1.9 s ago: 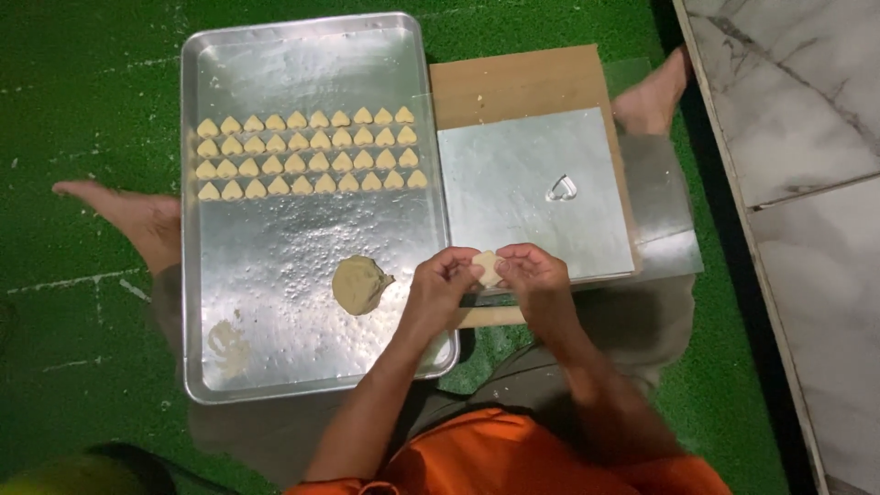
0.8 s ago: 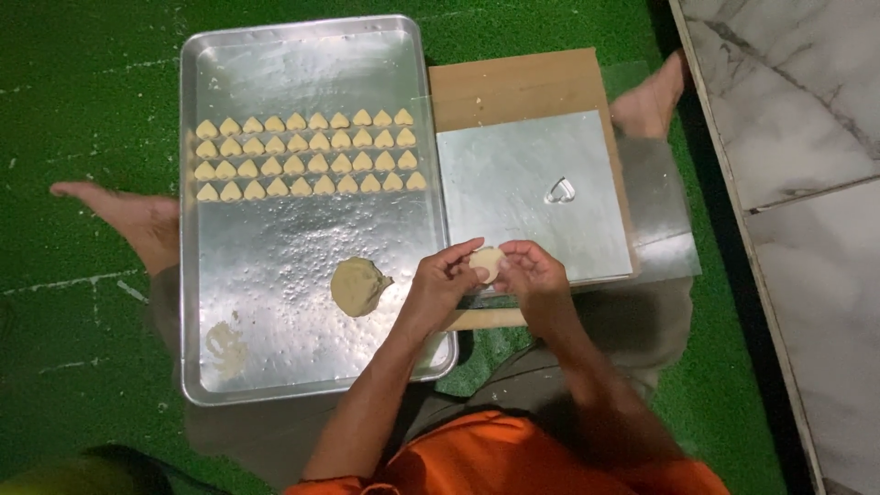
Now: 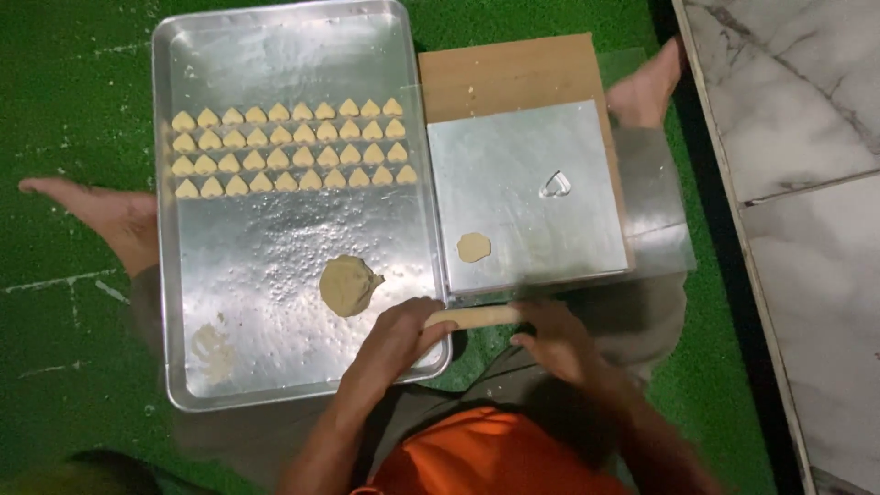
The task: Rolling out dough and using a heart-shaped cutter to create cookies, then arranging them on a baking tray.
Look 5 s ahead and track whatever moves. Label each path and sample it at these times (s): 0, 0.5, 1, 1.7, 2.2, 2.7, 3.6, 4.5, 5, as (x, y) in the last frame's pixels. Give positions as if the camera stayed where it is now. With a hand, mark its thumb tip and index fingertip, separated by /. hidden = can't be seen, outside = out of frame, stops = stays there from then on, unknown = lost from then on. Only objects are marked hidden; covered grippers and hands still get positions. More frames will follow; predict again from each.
wooden rolling pin: (488, 315) (488, 271) (496, 245) (488, 223) (489, 249) (487, 222) (497, 235) (496, 252) (494, 214)
left hand: (457, 329)/(445, 308) (414, 271)/(409, 274) (419, 225)/(417, 239) (420, 199)/(411, 179) (425, 246)/(414, 220) (421, 192)/(408, 163) (482, 315)/(480, 253) (444, 289)/(426, 243) (443, 199)/(431, 172)
right hand: (511, 334)/(512, 304) (534, 273)/(539, 257) (541, 239)/(544, 211) (528, 210)/(541, 170) (535, 257)/(543, 216) (537, 191)/(543, 153) (533, 216)/(542, 182) (535, 262)/(550, 218) (533, 182)/(545, 145)

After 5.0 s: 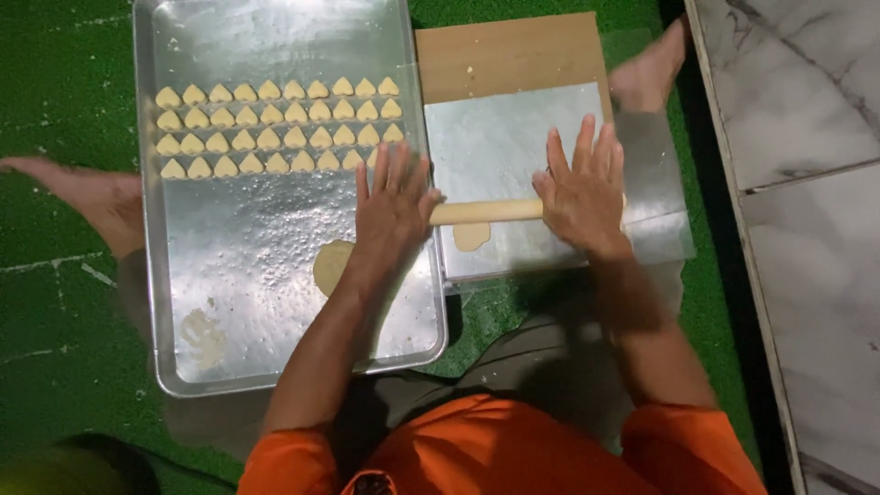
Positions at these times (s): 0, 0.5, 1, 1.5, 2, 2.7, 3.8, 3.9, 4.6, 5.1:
small piece of dough: (472, 232) (472, 232) (472, 232) (472, 232) (472, 232) (472, 232) (465, 240) (465, 240) (501, 252) (504, 241)
wooden rolling pin: (499, 210) (502, 246) (500, 223) (504, 218) (504, 241) (474, 317) (485, 310) (486, 311) (509, 300) (509, 300)
left hand: (445, 192)/(432, 161) (445, 275)/(430, 229) (439, 229)/(425, 191) (445, 209)/(431, 174) (441, 261)/(428, 218) (387, 333)/(406, 304) (437, 342)/(443, 304) (436, 337)/(441, 302) (484, 256)/(494, 239) (500, 252)/(509, 222)
right hand: (540, 174)/(554, 133) (549, 250)/(560, 206) (537, 208)/(555, 164) (549, 199)/(563, 159) (544, 246)/(557, 199) (521, 292)/(520, 285) (474, 221)/(469, 216) (472, 221)/(469, 221) (505, 227)/(501, 226) (553, 200)/(560, 179)

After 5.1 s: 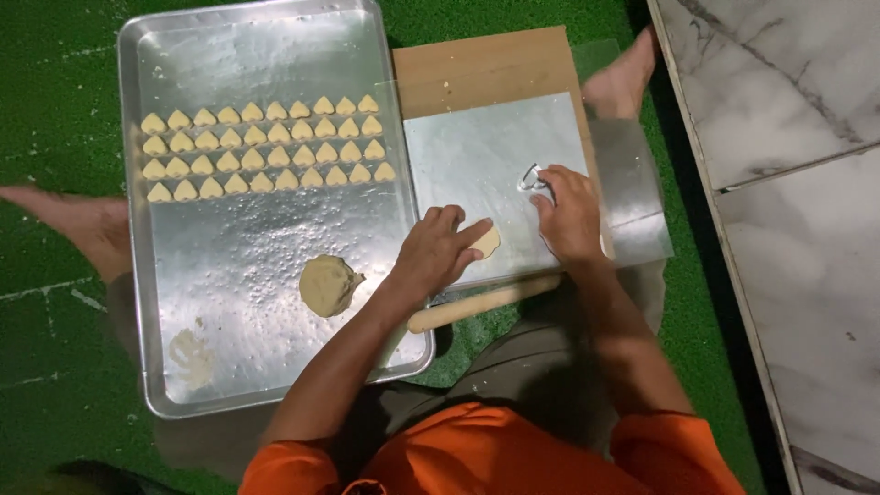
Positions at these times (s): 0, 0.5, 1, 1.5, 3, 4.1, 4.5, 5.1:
small piece of dough: (484, 239) (480, 235) (475, 233) (475, 233) (475, 233) (481, 251) (488, 266) (491, 278)
heart-shaped metal cutter: (533, 180) (502, 226) (478, 239) (478, 239) (479, 244) (482, 255) (480, 254) (481, 266)
left hand: (482, 251)/(490, 222) (466, 249)/(468, 226) (469, 249)/(471, 234) (469, 247)/(471, 234) (469, 238)/(475, 220) (470, 249)/(470, 241) (472, 264)/(476, 249) (473, 276)/(474, 269)
right hand: (532, 199)/(538, 179) (503, 234)/(505, 222) (481, 252)/(483, 230) (482, 251)/(489, 239) (491, 247)/(481, 238) (500, 257)/(488, 238) (499, 265)/(496, 253) (495, 269)/(497, 270)

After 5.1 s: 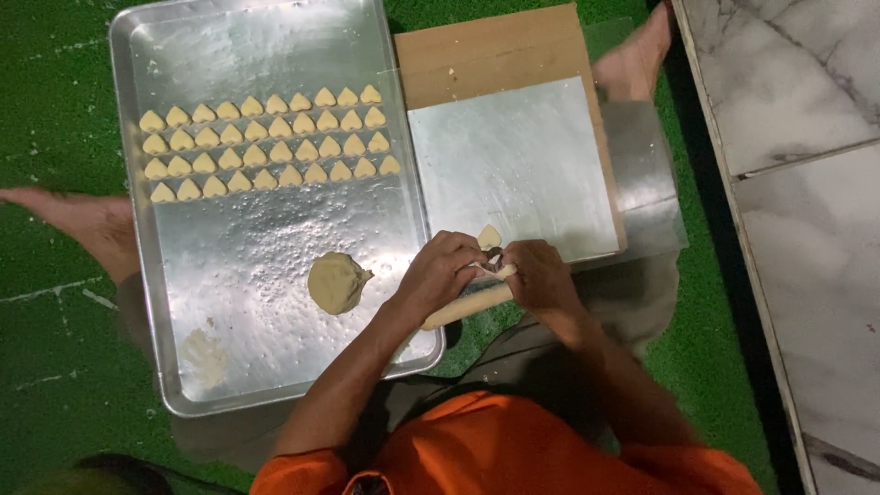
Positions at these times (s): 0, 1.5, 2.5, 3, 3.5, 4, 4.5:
small piece of dough: (500, 272) hidden hidden hidden (535, 234) (535, 234) (534, 253)
heart-shaped metal cutter: (490, 260) (453, 215) stops
heart-shaped dough cookie: (490, 238) (490, 238) (489, 237) (490, 240) (486, 249) (456, 260) (269, 245)
left hand: (481, 271)/(482, 263) (453, 221)/(459, 208) (485, 259)/(482, 232) (483, 264)/(486, 238) (480, 262)/(485, 255) (458, 275)/(456, 248) (283, 255)/(271, 241)
right hand: (504, 263)/(506, 264) (491, 248)/(494, 222) (494, 248)/(494, 226) (495, 250)/(499, 236) (491, 254)/(493, 248) (470, 249)/(459, 239) (545, 245)/(545, 231)

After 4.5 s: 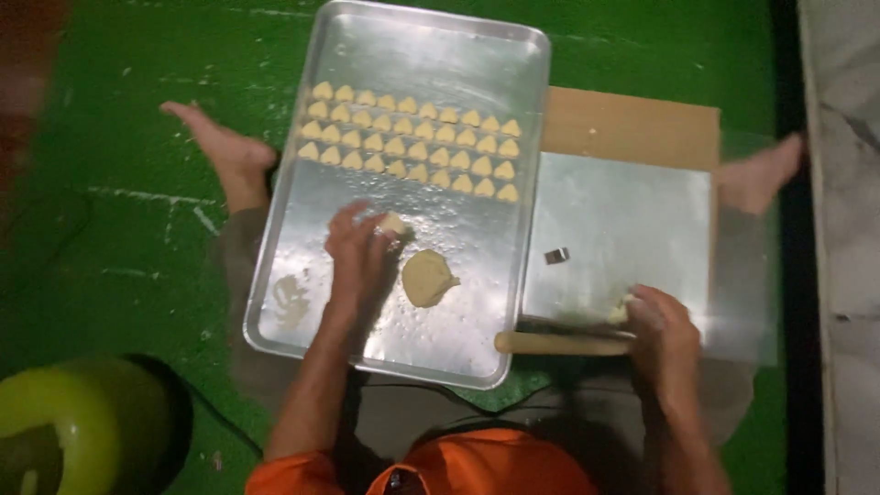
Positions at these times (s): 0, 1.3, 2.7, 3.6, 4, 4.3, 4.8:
small piece of dough: (620, 311) (624, 298) (617, 298) (445, 259) (442, 257) (443, 265) (447, 273)
heart-shaped dough cookie: (392, 223) (501, 209) (498, 197) stops
left hand: (397, 235)/(390, 220) (502, 218)/(496, 208) (524, 290)/(529, 275) (435, 275)/(432, 255) (432, 273)/(435, 251) (430, 277)/(434, 258) (431, 273)/(440, 260)
right hand: (634, 306)/(635, 294) (636, 285)/(635, 282) (615, 293)/(616, 289) (437, 270)/(442, 255) (444, 267)/(441, 257) (441, 270)/(437, 260) (454, 285)/(456, 284)

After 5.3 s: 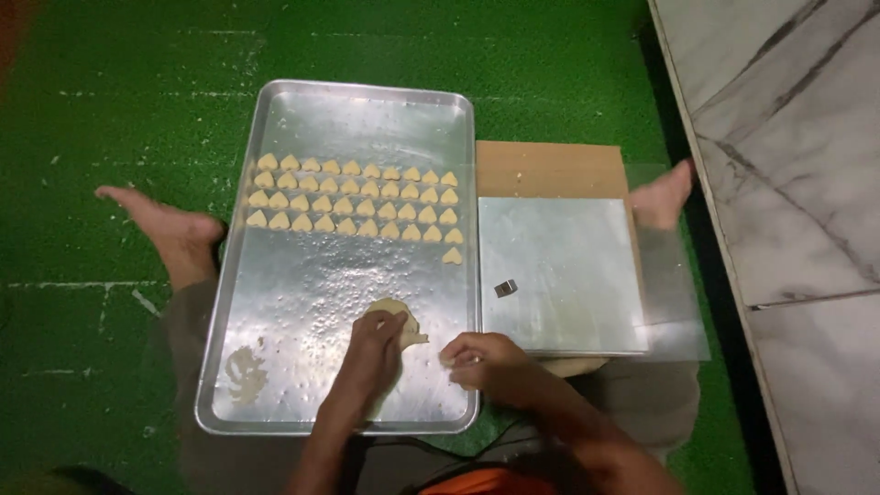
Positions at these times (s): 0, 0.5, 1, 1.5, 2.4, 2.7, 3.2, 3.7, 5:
small piece of dough: (451, 360) (450, 350) (492, 345) (494, 362) (507, 374) (525, 370) (522, 365) (514, 365) (524, 341)
left hand: (401, 332)/(410, 323) (457, 365)/(448, 333) (488, 357)/(495, 331) (489, 366)/(492, 358) (508, 387)/(510, 368) (513, 385)/(520, 377) (517, 381)/(524, 361) (506, 377)/(515, 359) (528, 342)/(529, 324)
right hand: (458, 378)/(446, 365) (463, 360)/(458, 354) (502, 353)/(495, 343) (498, 375)/(491, 352) (519, 391)/(516, 375) (536, 369)/(524, 366) (529, 368)/(537, 358) (531, 375)/(519, 362) (532, 345)/(524, 334)

